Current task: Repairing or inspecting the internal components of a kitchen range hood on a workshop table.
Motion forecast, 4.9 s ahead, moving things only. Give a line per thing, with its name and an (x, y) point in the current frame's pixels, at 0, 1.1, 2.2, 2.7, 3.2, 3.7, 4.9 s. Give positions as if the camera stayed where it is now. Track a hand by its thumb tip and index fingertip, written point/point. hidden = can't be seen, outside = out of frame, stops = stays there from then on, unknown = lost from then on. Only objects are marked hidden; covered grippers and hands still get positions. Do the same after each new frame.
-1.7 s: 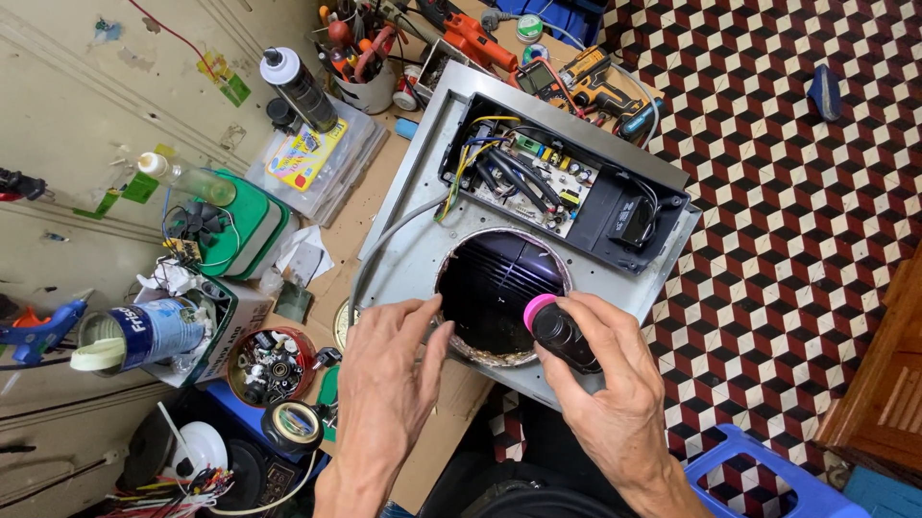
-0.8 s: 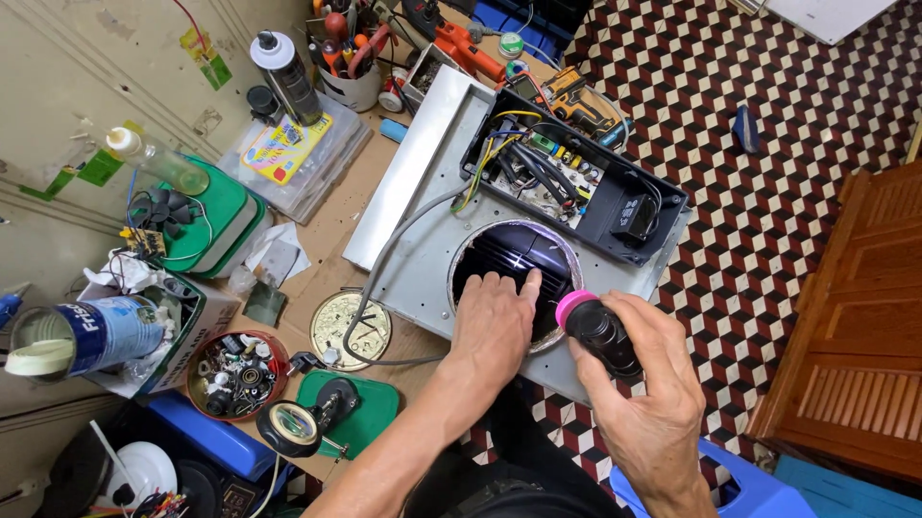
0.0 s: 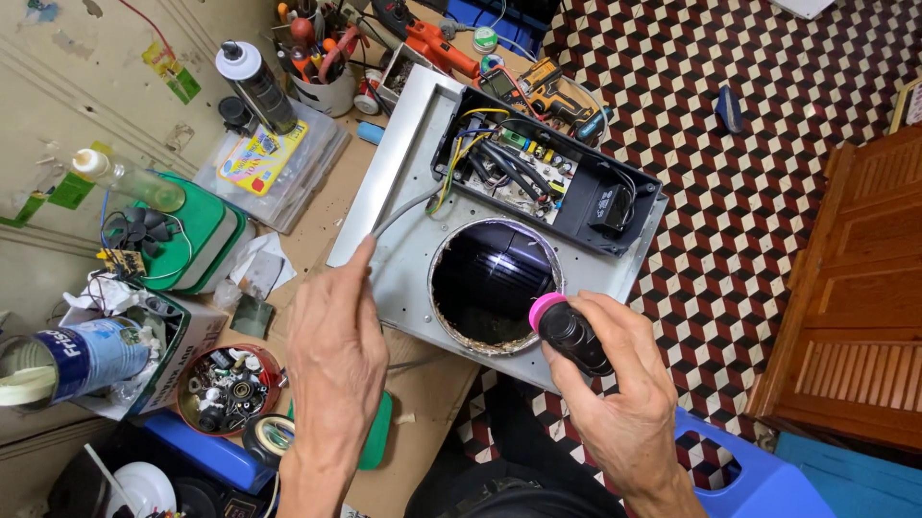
black flashlight with pink head: (566, 329) (525, 337) (502, 390) (486, 411) (467, 429) (482, 446) (599, 390)
left hand: (368, 296)/(369, 246) (373, 324)/(355, 289) (396, 347)/(337, 291) (397, 352)/(337, 296) (399, 355)/(339, 298) (403, 356)/(344, 300) (414, 339)/(352, 287)
right hand: (547, 349)/(573, 300) (518, 357)/(539, 308) (511, 408)/(522, 357) (500, 427)/(507, 379) (494, 440)/(495, 394) (498, 443)/(507, 402) (582, 389)/(627, 339)

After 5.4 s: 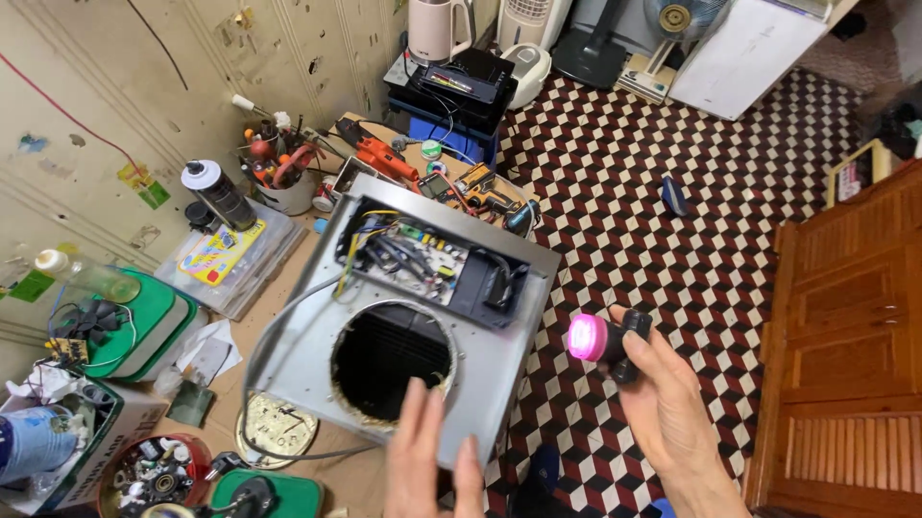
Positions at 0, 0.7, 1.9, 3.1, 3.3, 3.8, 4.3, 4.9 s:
black flashlight with pink head: (605, 341) (602, 251) (502, 121) (380, 131) (389, 148) stops
left hand: (461, 441)/(420, 396) (609, 337)/(591, 297) (548, 193)/(518, 181) (421, 212)/(419, 196) (425, 208)/(420, 186) (508, 207)/(499, 209) (508, 372)/(493, 394) (490, 397)/(472, 447)
right hand: (629, 337)/(616, 312) (629, 227)/(601, 229) (506, 92)/(480, 113) (383, 131)/(367, 115) (451, 162)/(416, 165) (421, 174)/(413, 188) (455, 221)/(437, 217) (468, 233)/(444, 225)

